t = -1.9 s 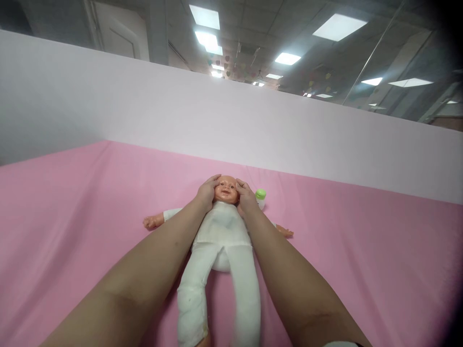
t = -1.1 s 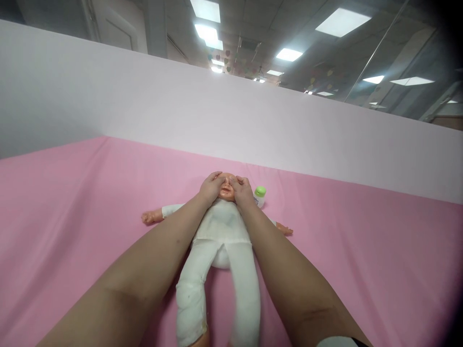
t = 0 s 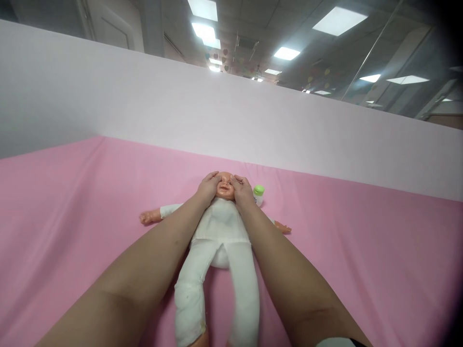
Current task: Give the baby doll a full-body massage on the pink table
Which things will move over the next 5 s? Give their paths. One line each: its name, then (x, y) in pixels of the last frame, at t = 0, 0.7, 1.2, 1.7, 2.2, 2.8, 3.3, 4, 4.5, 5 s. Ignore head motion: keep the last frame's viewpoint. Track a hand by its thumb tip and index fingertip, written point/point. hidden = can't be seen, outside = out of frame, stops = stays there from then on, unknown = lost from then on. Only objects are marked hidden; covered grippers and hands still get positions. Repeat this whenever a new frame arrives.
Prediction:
left hand: (222, 176)/(220, 172) (226, 179)/(219, 173) (221, 176)/(219, 172) (225, 180)/(220, 173) (225, 177)/(222, 173) (221, 177)/(220, 173) (217, 187)/(216, 182) (218, 190)/(212, 180) (217, 185)/(216, 181) (221, 191)/(216, 182)
right hand: (231, 176)/(234, 175) (227, 180)/(234, 176) (233, 177)/(234, 175) (230, 181)/(234, 173) (232, 178)/(234, 173) (233, 184)/(233, 173) (234, 187)/(232, 187) (225, 192)/(231, 184) (230, 188)/(232, 184) (225, 193)/(232, 185)

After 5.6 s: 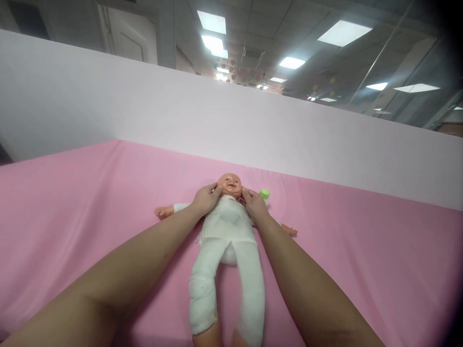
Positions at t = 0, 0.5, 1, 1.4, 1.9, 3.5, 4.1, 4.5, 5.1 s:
left hand: (223, 186)/(222, 186) (229, 193)/(223, 187) (222, 185)/(222, 186) (230, 194)/(225, 189) (225, 189)/(223, 186) (224, 186)/(224, 187) (228, 191)/(223, 187) (225, 188)/(222, 185) (230, 194)/(224, 190)
right hand: (241, 188)/(238, 189) (230, 194)/(239, 190) (239, 190)/(238, 188) (230, 194)/(239, 191) (235, 192)/(239, 190) (238, 189)/(239, 190) (232, 194)/(238, 190) (239, 191)/(238, 188) (229, 196)/(239, 193)

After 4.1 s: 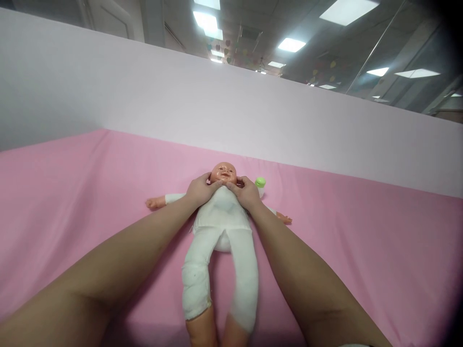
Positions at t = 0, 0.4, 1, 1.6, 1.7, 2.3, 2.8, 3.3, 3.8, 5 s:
left hand: (222, 181)/(217, 177) (219, 177)/(216, 175) (225, 183)/(218, 179) (217, 176)/(218, 175) (214, 175)/(216, 178) (213, 173)/(214, 173) (260, 166)/(259, 178) (240, 164)/(247, 174) (191, 165)/(218, 171) (205, 176)/(239, 186)
right hand: (227, 183)/(233, 180) (233, 181)/(233, 178) (223, 186)/(234, 183) (232, 181)/(232, 181) (233, 181)/(232, 181) (250, 190)/(248, 182) (258, 195)/(260, 177) (254, 190)/(261, 172) (196, 243)/(199, 199) (200, 251)/(204, 199)

